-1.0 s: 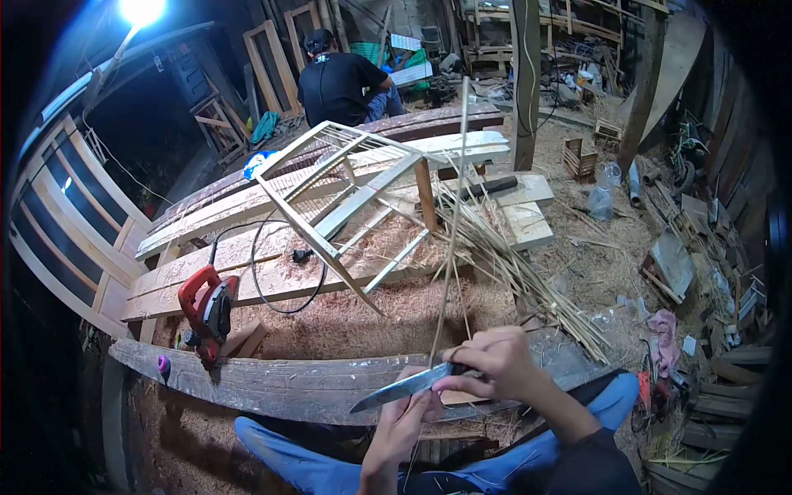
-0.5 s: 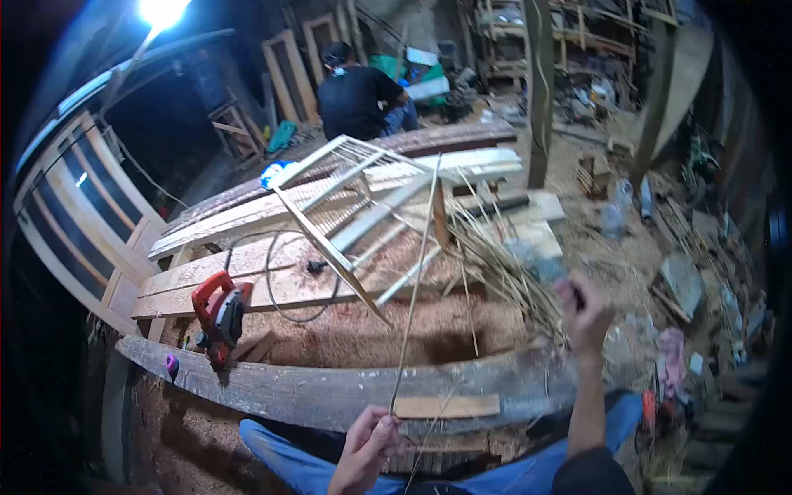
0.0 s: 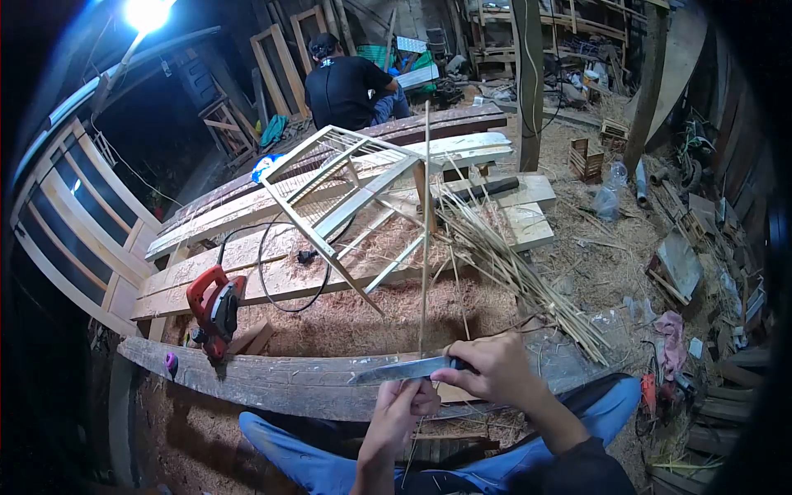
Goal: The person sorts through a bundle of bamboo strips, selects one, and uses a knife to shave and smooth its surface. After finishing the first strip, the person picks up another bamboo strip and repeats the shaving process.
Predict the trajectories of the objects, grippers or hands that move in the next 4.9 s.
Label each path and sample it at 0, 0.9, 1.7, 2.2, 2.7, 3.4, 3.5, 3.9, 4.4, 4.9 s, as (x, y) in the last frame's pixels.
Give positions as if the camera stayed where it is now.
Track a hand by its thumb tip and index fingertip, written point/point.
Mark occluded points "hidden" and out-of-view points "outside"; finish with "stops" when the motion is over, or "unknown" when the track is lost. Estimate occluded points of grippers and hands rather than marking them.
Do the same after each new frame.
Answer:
knife with dark handle: (413, 369) (440, 326) (397, 383) (453, 307) (401, 383) (496, 273) (484, 299) (405, 382) (419, 368) (420, 366)
long thin bamboo strip: (426, 254) (377, 257) (436, 257) (373, 281) (437, 253) (387, 308) (368, 276) (439, 250) (439, 270) (409, 258)
left hand: (418, 371)/(430, 376) (380, 367)/(394, 369) (421, 385)/(426, 380) (365, 377)/(375, 379) (416, 382)/(421, 376) (365, 398)/(375, 401) (360, 391)/(371, 393) (416, 384)/(418, 375) (408, 384)/(415, 385) (398, 368)/(406, 373)
right hand: (436, 375)/(455, 356) (454, 335)/(472, 328) (421, 390)/(444, 366) (468, 319)/(494, 315) (420, 387)/(453, 367) (487, 308)/(510, 306) (499, 304)/(518, 302) (425, 387)/(459, 369) (436, 372)/(472, 356) (436, 371)/(471, 358)

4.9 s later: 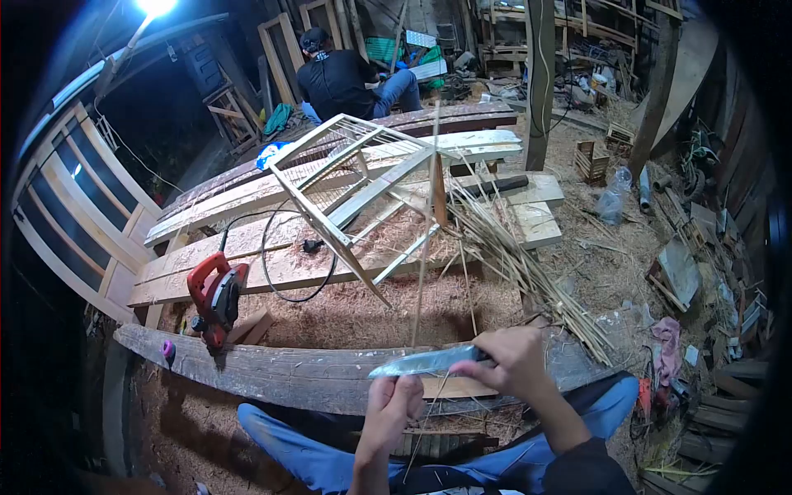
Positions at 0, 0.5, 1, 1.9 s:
knife with dark handle: (433, 360) (416, 375) (480, 300) (403, 380)
long thin bamboo strip: (426, 250) (473, 254) (435, 261) (441, 268)
left hand: (411, 362)/(419, 367) (442, 381)/(447, 387) (408, 377)/(421, 372) (426, 381)/(432, 380)
right hand: (450, 366)/(484, 354) (441, 381)/(466, 355) (496, 308)/(519, 305) (431, 384)/(455, 367)

